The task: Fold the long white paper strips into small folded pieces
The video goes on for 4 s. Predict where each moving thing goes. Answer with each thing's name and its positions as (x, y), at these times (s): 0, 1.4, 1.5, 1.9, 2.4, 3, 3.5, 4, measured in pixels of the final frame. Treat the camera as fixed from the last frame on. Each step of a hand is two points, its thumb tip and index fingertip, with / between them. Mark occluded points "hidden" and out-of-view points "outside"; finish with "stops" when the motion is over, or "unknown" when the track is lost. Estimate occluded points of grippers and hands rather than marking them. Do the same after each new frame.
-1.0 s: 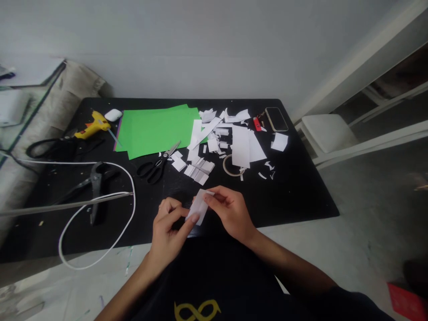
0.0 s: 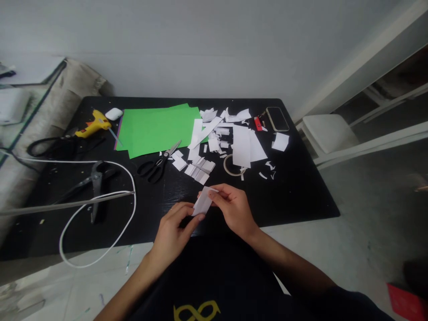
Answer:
long white paper strip: (203, 202) (200, 204) (200, 203) (199, 203) (198, 225) (201, 217) stops
left hand: (201, 216)/(200, 218) (198, 216)/(204, 221) (198, 216)/(203, 222) (198, 216)/(198, 225) (190, 208)/(191, 204) (188, 204)/(189, 206) (187, 205)/(189, 200) (186, 206)/(189, 201)
right hand: (207, 190)/(205, 190) (203, 193)/(200, 193) (203, 192)/(201, 192) (202, 192)/(200, 192) (191, 209)/(193, 196) (192, 205)/(191, 200) (192, 202)/(188, 196) (192, 202)/(189, 197)

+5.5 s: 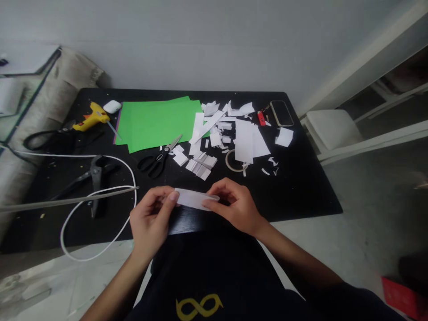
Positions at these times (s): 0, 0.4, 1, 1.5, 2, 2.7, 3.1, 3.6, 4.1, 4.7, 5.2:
long white paper strip: (195, 200) (191, 197) (193, 195) (194, 193) (194, 193) (191, 220) (199, 225) (203, 224) (193, 219) (207, 217) (201, 225)
left hand: (176, 195)/(176, 194) (172, 192)/(171, 192) (172, 193)/(171, 193) (176, 190)/(175, 191) (176, 192)/(175, 192) (202, 203)/(200, 207) (195, 201)/(192, 209) (200, 202)/(199, 207) (194, 199)/(192, 205) (186, 200)/(185, 204) (201, 203)/(199, 208)
right hand: (201, 203)/(208, 197) (206, 201)/(213, 198) (212, 188)/(215, 182) (209, 187)/(206, 191) (204, 190)/(206, 198) (193, 208)/(197, 213) (198, 204)/(200, 209) (200, 203)/(202, 205) (212, 197)/(214, 199) (208, 198)/(210, 201) (200, 205)/(202, 207)

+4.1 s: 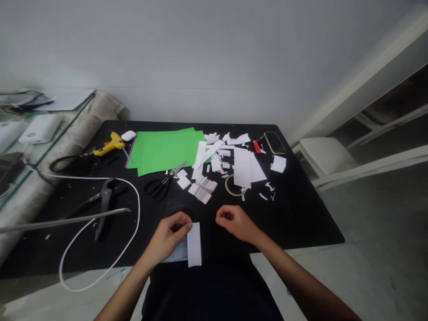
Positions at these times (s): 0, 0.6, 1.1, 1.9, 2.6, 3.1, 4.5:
long white paper strip: (194, 244) (207, 242) (202, 251) (206, 240) (197, 244) (199, 232) (198, 230)
left hand: (195, 223)/(193, 229) (187, 224)/(186, 228) (202, 227)/(200, 233) (190, 225)/(190, 226) (196, 228)/(199, 221) (197, 221)/(194, 223) (194, 220)/(195, 217)
right hand: (212, 221)/(215, 224) (209, 222)/(210, 225) (201, 229)/(203, 232) (208, 219)/(210, 222) (203, 216)/(201, 222) (199, 224)/(199, 223) (201, 222)/(202, 221)

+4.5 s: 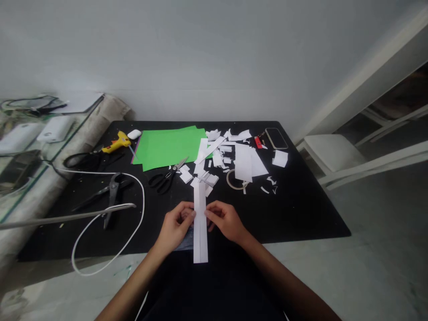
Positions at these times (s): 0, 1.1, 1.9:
long white paper strip: (200, 221) (201, 232) (200, 211)
left hand: (197, 212)/(197, 209) (192, 212)/(199, 213) (198, 195)/(200, 196)
right hand: (203, 213)/(204, 213) (206, 215)/(203, 213) (206, 202)/(202, 199)

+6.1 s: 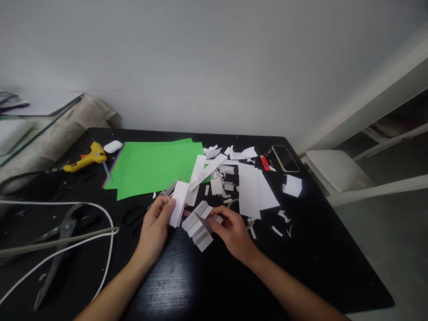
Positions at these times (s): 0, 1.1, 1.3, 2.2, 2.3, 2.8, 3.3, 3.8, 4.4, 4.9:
long white paper strip: (178, 203) (199, 211) (209, 218) (221, 213) (221, 214) (212, 227) (218, 245) stops
bunch of creased white paper pieces: (200, 225) (206, 236) (206, 241) stops
small folded white paper piece: hidden (176, 210) (176, 210) (179, 211) (179, 211) (188, 215) (198, 225) stops
left hand: (176, 199)/(175, 206) (194, 221)/(197, 219) (200, 236)/(205, 237) (183, 212)/(181, 202) (183, 212)/(183, 202) (195, 216)/(187, 203) (205, 231)/(199, 215) (202, 223)/(202, 215) (204, 226)/(197, 217) (197, 227)/(198, 227)
right hand: (207, 220)/(208, 218) (211, 221)/(208, 216) (209, 220)/(210, 215) (223, 202)/(223, 202) (221, 204)/(224, 196) (209, 221)/(209, 206) (208, 227)/(206, 230) (209, 226)/(208, 229) (209, 226)/(205, 228) (207, 228)/(206, 228)

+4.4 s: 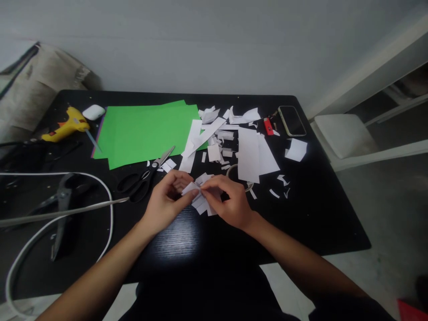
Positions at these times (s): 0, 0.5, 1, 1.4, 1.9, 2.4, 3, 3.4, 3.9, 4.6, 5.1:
small folded white paper piece: (191, 189) (193, 189) (200, 191) (199, 191) (199, 190) (199, 190) (198, 189) (197, 187) (203, 188) (201, 190) (199, 190)
left hand: (199, 190)/(193, 183) (193, 191)/(193, 191) (195, 194)/(200, 195) (199, 194)/(203, 191) (199, 195)/(202, 191) (197, 195)/(199, 191) (197, 191)/(197, 188) (196, 190)/(196, 187) (199, 196)/(204, 192) (199, 192)/(198, 192) (198, 192)/(198, 191)

